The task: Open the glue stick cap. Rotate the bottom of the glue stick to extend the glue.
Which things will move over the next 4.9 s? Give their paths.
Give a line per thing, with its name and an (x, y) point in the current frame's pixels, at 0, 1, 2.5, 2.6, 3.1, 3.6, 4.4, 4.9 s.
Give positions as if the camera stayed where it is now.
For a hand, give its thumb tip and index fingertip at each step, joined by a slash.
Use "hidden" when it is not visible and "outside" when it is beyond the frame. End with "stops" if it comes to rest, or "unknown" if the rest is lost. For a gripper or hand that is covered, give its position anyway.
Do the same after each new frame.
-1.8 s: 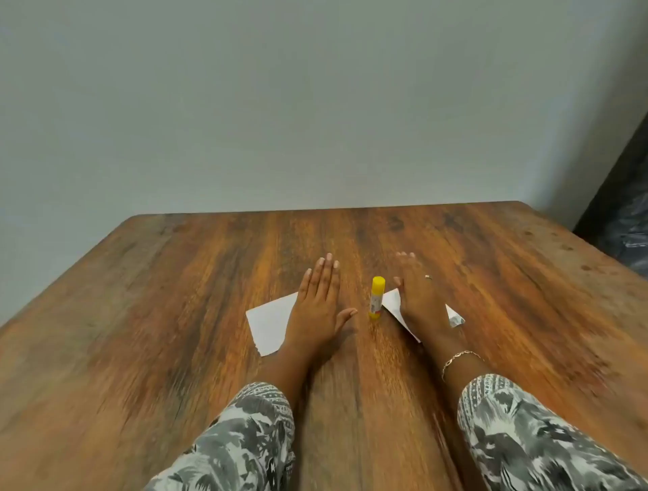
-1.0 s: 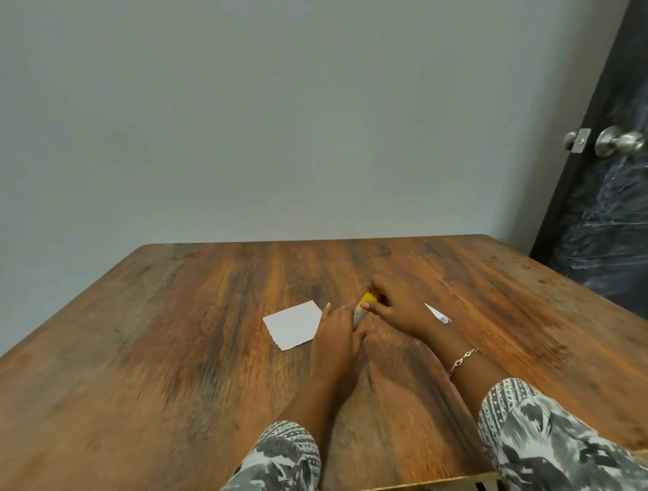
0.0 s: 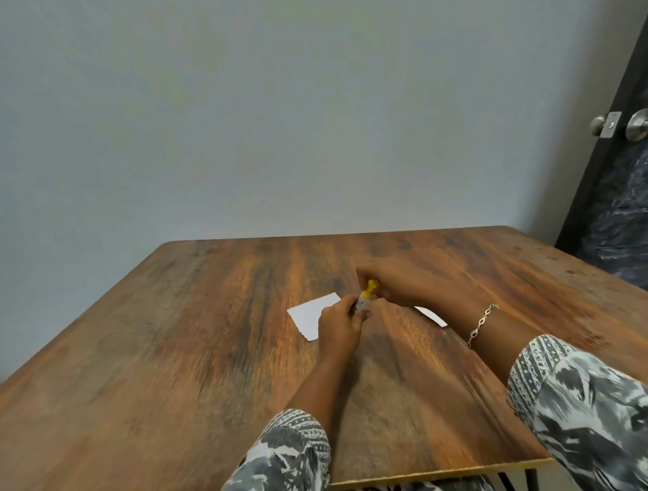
white glue stick with yellow base: (362, 305) (400, 295) (383, 287) (385, 287) (390, 287) stops
yellow glue stick cap: (372, 285) (440, 259) (487, 298) stops
left hand: (365, 306)/(364, 299) (400, 298)/(402, 289) (391, 284)/(384, 281) (394, 284)/(386, 281) (398, 286)/(393, 282) (398, 285)/(396, 280) (401, 287)/(398, 281) (395, 286)/(393, 275)
right hand: (367, 293)/(366, 287) (440, 264)/(437, 258) (392, 307)/(384, 281) (389, 305)/(383, 281) (388, 296)/(385, 279) (384, 294)/(379, 285) (388, 299)/(381, 282) (385, 296)/(379, 278)

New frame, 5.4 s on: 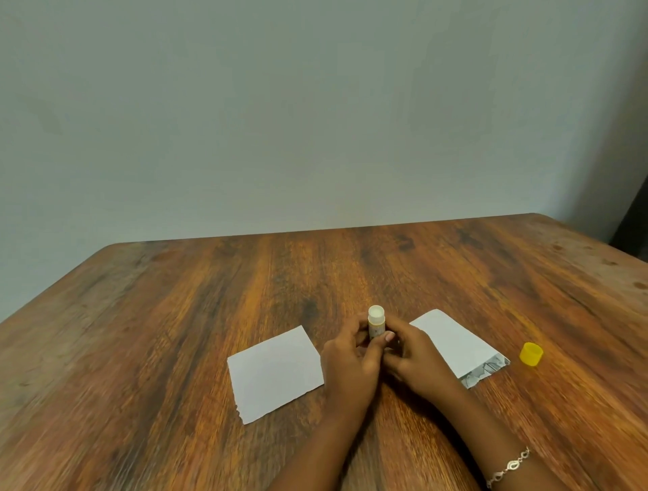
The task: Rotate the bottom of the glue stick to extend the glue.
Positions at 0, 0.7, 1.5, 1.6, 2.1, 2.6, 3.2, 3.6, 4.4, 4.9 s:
white glue stick with yellow base: (377, 330) (375, 329) (373, 328) (375, 329) (372, 326) (369, 325) (370, 324) (370, 323) (365, 322) (364, 321)
left hand: (387, 331)/(382, 313) (386, 331)/(385, 317) (382, 329)/(377, 314) (385, 329)/(379, 313) (384, 325)/(383, 313) (384, 325)/(378, 319) (384, 325)/(379, 316) (384, 325)/(377, 315) (379, 323)/(374, 312) (377, 322)/(369, 311)
right hand: (368, 345)/(357, 325) (370, 339)/(360, 326) (366, 342)/(356, 322) (369, 339)/(360, 320) (369, 340)/(357, 313) (368, 343)/(357, 313) (373, 348)/(356, 323) (370, 342)/(356, 316) (365, 342)/(352, 309) (362, 342)/(352, 312)

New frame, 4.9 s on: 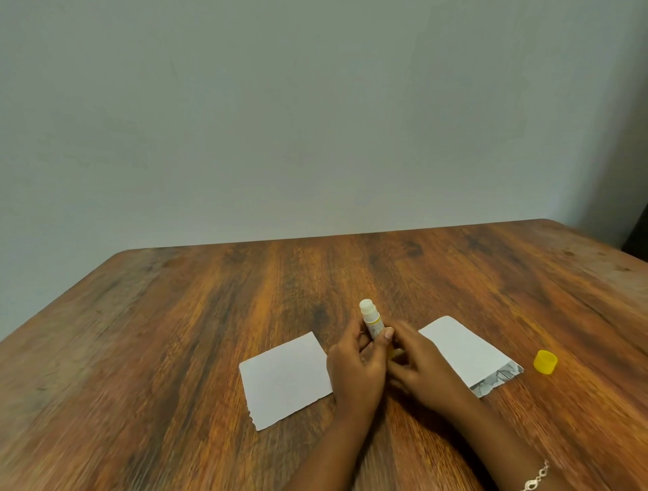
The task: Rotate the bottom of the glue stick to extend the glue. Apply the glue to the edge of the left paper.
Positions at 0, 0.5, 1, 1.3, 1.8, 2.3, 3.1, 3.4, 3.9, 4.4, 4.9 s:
white glue stick with yellow base: (376, 328) (378, 327) (381, 326) (394, 324) (402, 327) (385, 328) (376, 318) (375, 319) stops
plain white paper square: (288, 379) (288, 379) (288, 379) (288, 379) (323, 373) (335, 370) stops
left hand: (388, 328)/(381, 318) (390, 329)/(385, 322) (393, 330)/(388, 323) (357, 328)/(346, 308) (343, 377)/(318, 338) (357, 372)/(339, 332) stops
right hand: (374, 348)/(364, 318) (375, 350)/(364, 315) (376, 348)/(363, 319) (381, 340)/(387, 294) (389, 338)/(388, 316) (371, 321)/(369, 324) (363, 315)/(368, 323) (361, 317)/(367, 322) (360, 321)/(365, 325) (359, 321)/(363, 322) (360, 324)/(362, 329)

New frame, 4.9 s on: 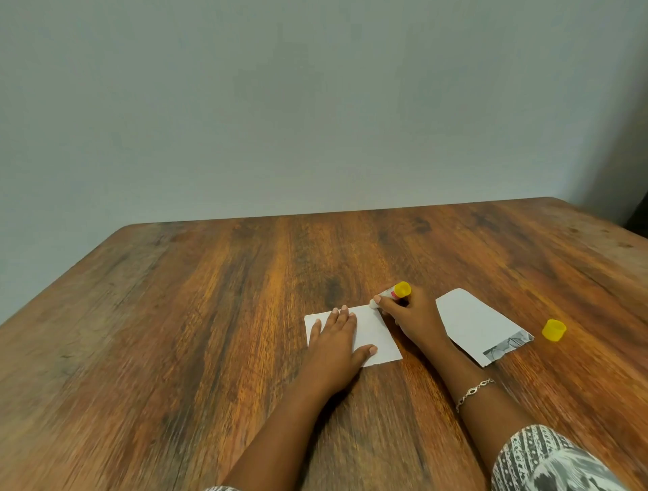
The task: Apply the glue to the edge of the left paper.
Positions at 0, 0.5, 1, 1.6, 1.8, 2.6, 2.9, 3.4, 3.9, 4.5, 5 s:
white glue stick with yellow base: (390, 295) (397, 303) (404, 314) (413, 327) (416, 330) (423, 327) (425, 327) (417, 317) (397, 303) (396, 306) (399, 313)
left hand: (373, 339)/(354, 304) (372, 340)/(354, 305) (372, 341)/(353, 306) (372, 340)/(353, 306) (371, 340)/(352, 306) (349, 340)/(363, 315) (347, 345)/(357, 327) (362, 334)/(344, 309) (364, 333)/(346, 313) (364, 334)/(346, 313) (358, 332)/(346, 315)
right hand: (376, 295)/(378, 300) (382, 303)/(387, 307) (389, 314)/(390, 317) (398, 327)/(396, 329) (401, 331)/(400, 333) (408, 324)/(404, 324) (409, 323)/(409, 327) (404, 316)/(402, 309) (388, 303)/(391, 303) (386, 304)/(389, 308) (386, 314)/(391, 319)

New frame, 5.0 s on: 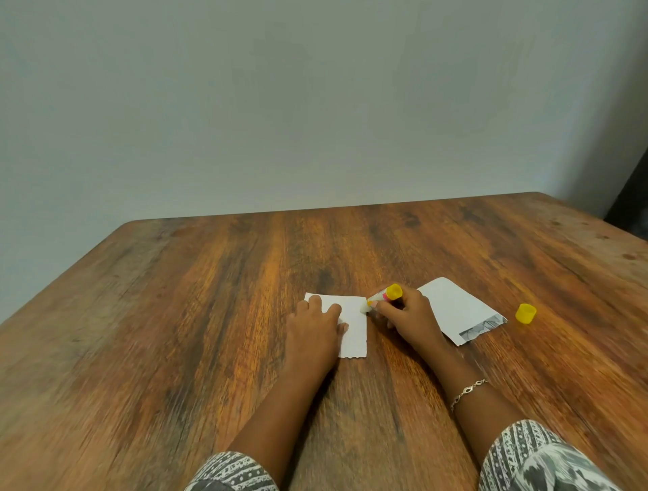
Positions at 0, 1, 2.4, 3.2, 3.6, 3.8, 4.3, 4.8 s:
white glue stick with yellow base: (382, 298) (381, 324) (396, 304) (380, 299) (381, 303) (381, 307) (377, 325) (382, 329)
left hand: (346, 317)/(335, 302) (342, 316)/(333, 303) (347, 317)/(323, 303) (344, 316)/(321, 294) stops
right hand: (371, 300)/(374, 303) (374, 324)/(376, 326) (390, 303)/(387, 306) (372, 300)/(370, 295) (374, 303)/(372, 303) (373, 309)/(368, 308) (368, 323)/(363, 323) (373, 332)/(370, 331)

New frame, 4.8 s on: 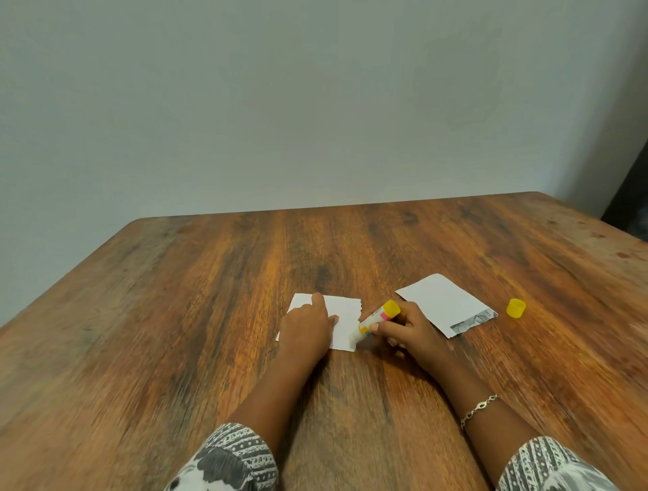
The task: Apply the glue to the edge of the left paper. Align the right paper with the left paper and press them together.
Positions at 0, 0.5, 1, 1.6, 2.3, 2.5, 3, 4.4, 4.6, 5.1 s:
white glue stick with yellow base: (375, 321) (376, 316) (389, 300) (382, 304) (371, 317) (361, 324) (335, 345) (482, 265) (486, 267) (485, 271)
left hand: (336, 307)/(318, 292) (321, 327)/(331, 311) (342, 313)/(319, 294) (321, 308)/(315, 303) (322, 309)/(316, 301) (322, 309)/(315, 301) (324, 309)/(318, 299) (330, 305)/(329, 301) stops
right hand: (367, 323)/(364, 322) (370, 316)/(363, 317) (381, 299)/(377, 299) (374, 304)/(371, 298) (361, 320)/(357, 310) (352, 329)/(347, 320) (326, 353)/(317, 345) (472, 275)/(482, 257) (476, 279)/(476, 263) (498, 271)/(495, 244)

